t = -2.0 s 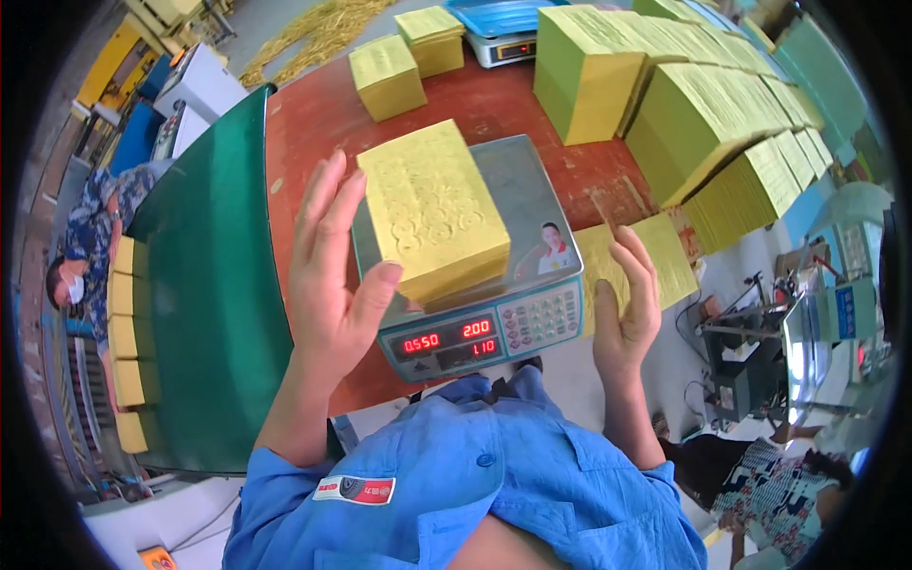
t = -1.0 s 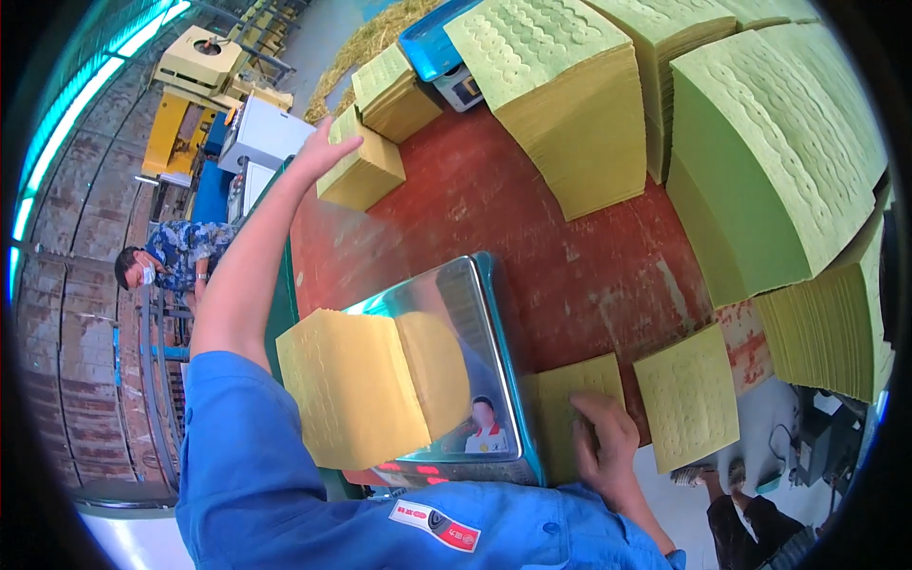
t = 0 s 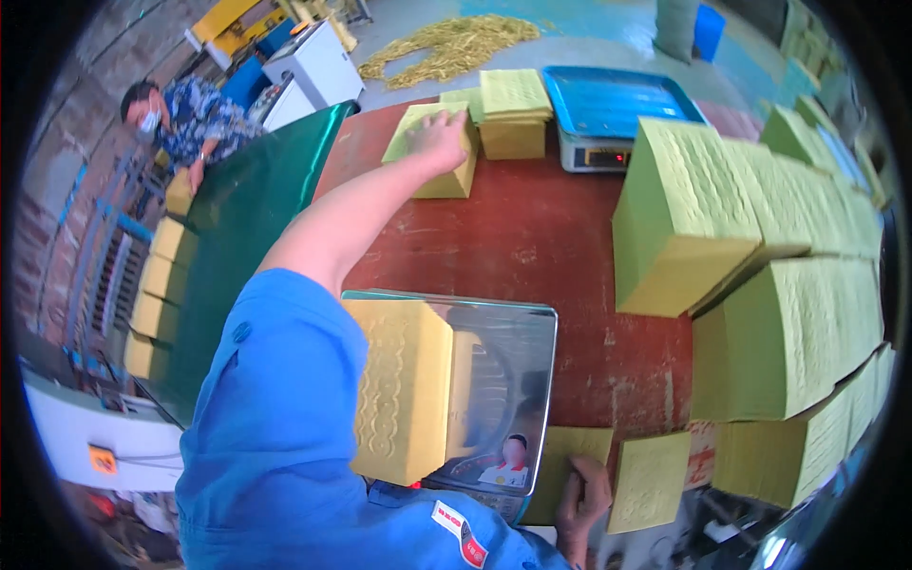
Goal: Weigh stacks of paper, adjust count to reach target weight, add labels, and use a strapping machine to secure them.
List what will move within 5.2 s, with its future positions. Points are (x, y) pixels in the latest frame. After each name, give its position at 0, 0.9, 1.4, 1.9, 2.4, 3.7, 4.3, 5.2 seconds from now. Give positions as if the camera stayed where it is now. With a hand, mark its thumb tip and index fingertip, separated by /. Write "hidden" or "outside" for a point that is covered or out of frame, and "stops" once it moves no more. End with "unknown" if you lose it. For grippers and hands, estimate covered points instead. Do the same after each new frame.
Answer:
thick stack of yellow embossed paper: (514, 114) (514, 114) (514, 114) (518, 113) (503, 118) (292, 352) (290, 427) (276, 409)
thick stack of yellow embossed paper: (430, 152) (424, 145) (371, 149) stops
left hand: (463, 154)/(461, 114) (470, 163)/(475, 144) (430, 128)/(424, 106) (505, 141)/(526, 102) (542, 121)/(514, 73) (300, 401)/(283, 342) (254, 411)/(246, 386) (265, 415)/(262, 391)
right hand: (575, 474)/(574, 464) (588, 467)/(591, 455) (580, 473)/(583, 458) (570, 478)/(575, 464) (568, 482)/(572, 467) (597, 447)/(601, 427) (431, 540)/(416, 523) (281, 433)/(300, 405)

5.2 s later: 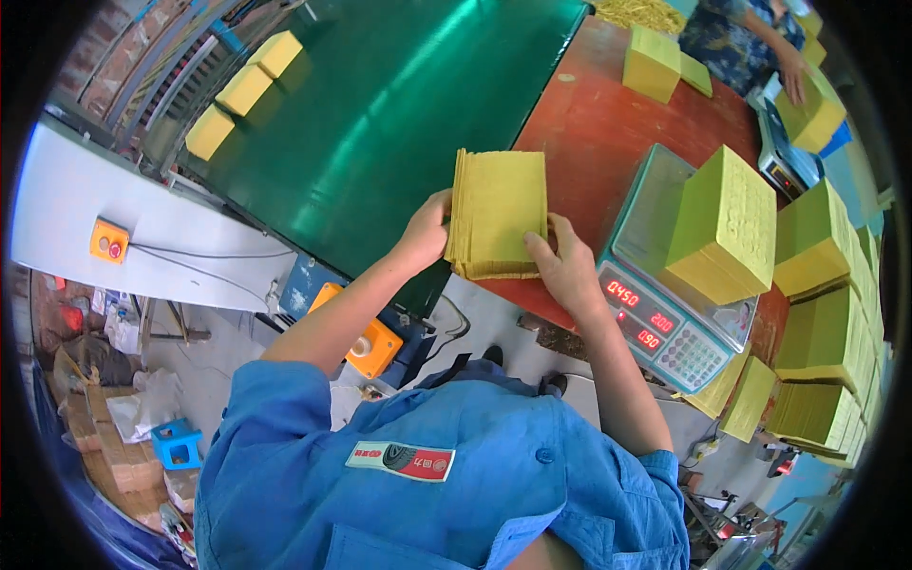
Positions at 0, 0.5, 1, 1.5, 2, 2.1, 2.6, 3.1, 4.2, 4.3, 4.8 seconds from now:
thick stack of yellow embossed paper: (499, 214) (505, 205) (518, 206) (519, 207) (521, 224) (508, 222) (570, 164) (773, 174) (762, 194) (760, 198) (733, 191)
left hand: (467, 217)/(469, 191) (474, 191)/(489, 203) (477, 255)/(482, 181) (482, 242)/(489, 186) (460, 189)/(485, 212) (460, 213)/(476, 214) (508, 114)/(515, 75) (769, 100)/(761, 128) (772, 149)/(738, 157) (768, 148)/(735, 155) (727, 156)/(728, 158)
right hand: (532, 236)/(549, 217) (529, 218)/(539, 203) (533, 272)/(566, 215) (529, 252)/(563, 201) (543, 213)/(558, 215) (529, 214)/(552, 217) (622, 207)/(587, 183) (813, 200)/(781, 174) (783, 216)/(762, 210) (782, 215)/(760, 212) (780, 205)/(752, 184)

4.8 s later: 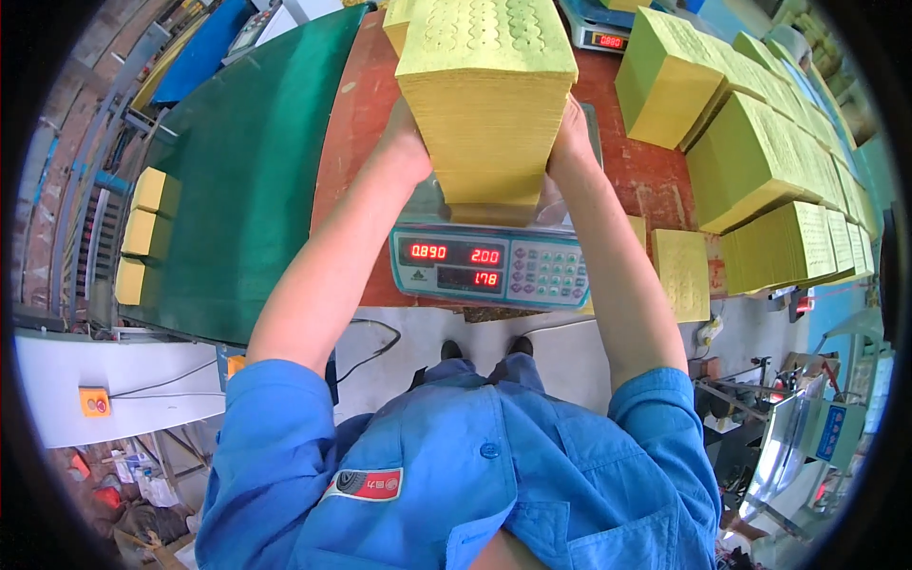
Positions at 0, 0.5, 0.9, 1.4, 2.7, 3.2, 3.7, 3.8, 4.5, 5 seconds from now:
thick stack of yellow embossed paper: (492, 192) (492, 192) (492, 192) (492, 192) (492, 192) (492, 192) (492, 192) (492, 192) (500, 166) (509, 185)
thick stack of yellow embossed paper: (487, 88) (490, 96) (490, 96) (490, 96) (490, 96) (490, 96) (461, 62) (467, 76) (467, 69) (483, 81)
thin stack of yellow paper: (681, 274) (681, 274) (681, 274) (681, 274) (671, 276) (657, 283) (667, 279) (656, 280) (686, 280) (686, 280)
left hand: (441, 65)/(464, 63) (308, 156)/(347, 151) (300, 243)/(334, 243) (306, 250)/(338, 250) (309, 79)/(349, 84) (355, 29)/(403, 46) (383, 17)/(407, 31) (390, 25)/(411, 39) (394, 9)/(433, 39) (421, 106)/(448, 114)
right hand: (558, 62)/(532, 66) (673, 194)/(637, 172) (624, 339)/(598, 322) (610, 349)/(587, 333) (690, 308)/(685, 307) (670, 312)/(675, 307) (682, 312)/(686, 301) (675, 310)/(676, 301) (639, 212)/(629, 194) (571, 165)/(570, 149)

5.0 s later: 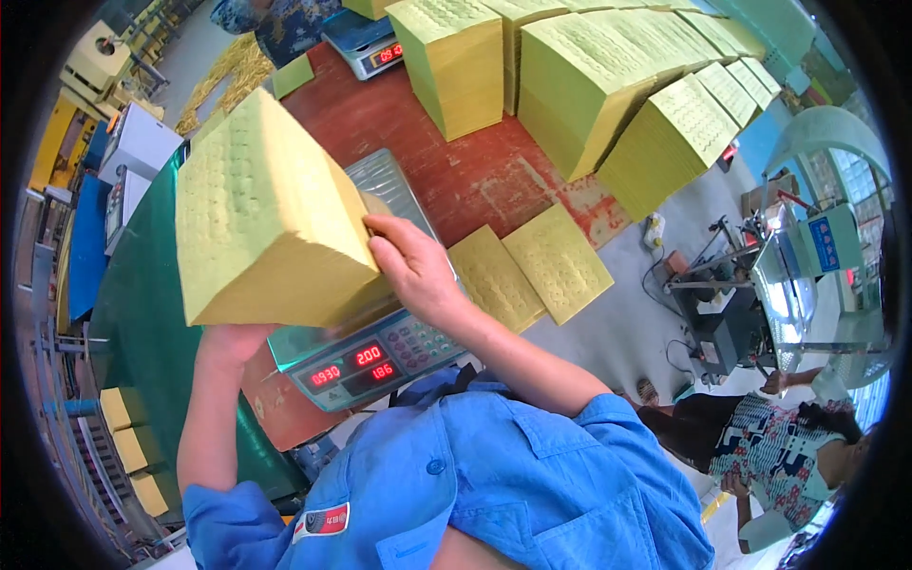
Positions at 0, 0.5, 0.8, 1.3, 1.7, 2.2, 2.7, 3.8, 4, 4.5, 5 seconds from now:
thick stack of yellow embossed paper: (359, 271) (409, 256) (429, 223) (490, 182) (509, 186) (533, 168) stops
thick stack of yellow embossed paper: (264, 217) (363, 163) (364, 152) (450, 116) (486, 118) (530, 100) stops
thin stack of yellow paper: (557, 262) (557, 262) (557, 262) (557, 262) (557, 262) (549, 264) (566, 248) (572, 262) (556, 254) (563, 242) (565, 243)
teal digital scale with keypad: (368, 316) (368, 316) (368, 316) (368, 316) (368, 316) (368, 316) (368, 316) (368, 316) (368, 316) (353, 289) (340, 291)
left hand: (237, 269)/(266, 253) (287, 198)/(337, 195) (292, 120)/(330, 129) (419, 96)/(432, 108) (476, 101)/(479, 115) (502, 79)/(492, 96) (547, 282)/(532, 258) (506, 336)/(503, 323) (354, 366)/(348, 358) (254, 312)/(273, 307) (244, 315)/(263, 307)
right hand: (379, 240)/(375, 220) (467, 212)/(451, 200) (486, 206)/(474, 185) (537, 160)/(526, 150) (559, 172)/(553, 165) (596, 277)/(595, 269) (606, 278)/(606, 261) (606, 275)/(595, 266) (596, 262)/(585, 251) (601, 250)/(599, 226) (583, 283)/(590, 263)

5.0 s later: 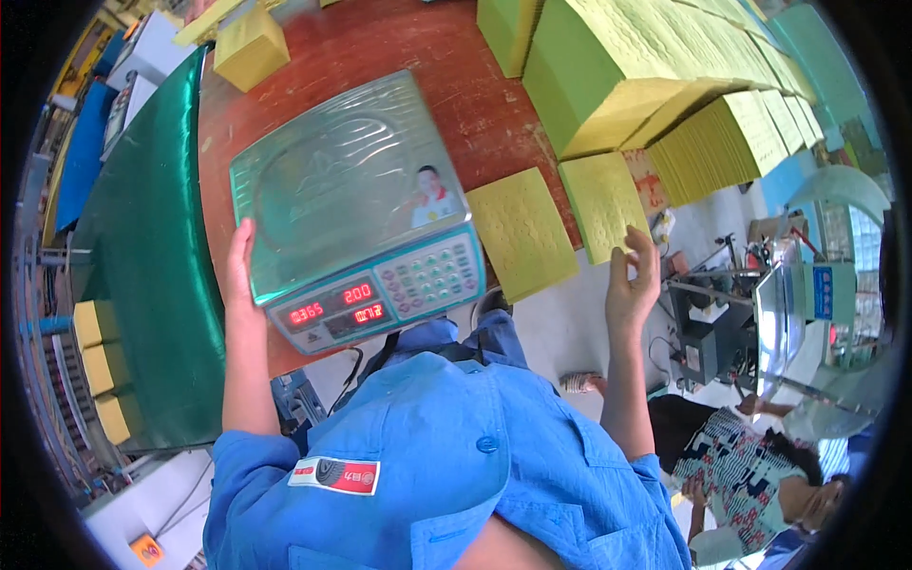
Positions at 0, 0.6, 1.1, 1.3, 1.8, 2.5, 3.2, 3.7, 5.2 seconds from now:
thin stack of yellow paper: (604, 205) (604, 205) (604, 205) (604, 205) (604, 205) (604, 205) (581, 217) (569, 214) (606, 232)
thin stack of yellow paper: (522, 234) (532, 235) (534, 277) (537, 249) (526, 252) (496, 233) (495, 234) (494, 237) (544, 263)
left hand: (246, 221)/(268, 215) (350, 300)/(366, 279) (512, 269)/(518, 261) (519, 262)/(512, 237) (519, 262)/(522, 217) (483, 256)/(474, 237) (484, 261)/(472, 238) (482, 289)/(453, 254) (673, 386)/(676, 374)
right hand: (619, 254)/(630, 235) (562, 277)/(551, 279) (553, 306)/(543, 306) (568, 292)/(557, 283) (557, 263)/(573, 219) (546, 259)/(555, 239) (616, 245)/(611, 236) (595, 237)/(593, 227) (618, 403)/(618, 396)

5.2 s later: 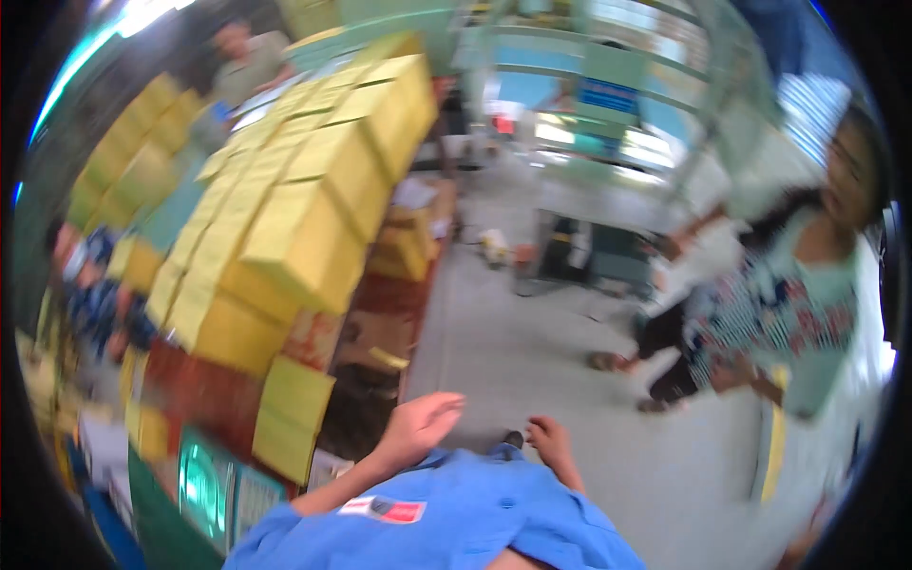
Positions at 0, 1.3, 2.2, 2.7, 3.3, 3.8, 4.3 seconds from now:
left hand: (451, 414)/(455, 399) (624, 236)/(631, 217) (618, 237)/(621, 219) (621, 234)/(627, 216) (546, 267)/(531, 249) (361, 405)/(356, 406) (375, 432)/(365, 433)
right hand: (529, 427)/(528, 420) (651, 309)/(647, 307) (636, 270)/(636, 263) (644, 339)/(643, 339) (607, 317)/(606, 315) (474, 293)/(467, 302) (414, 297)/(410, 304)

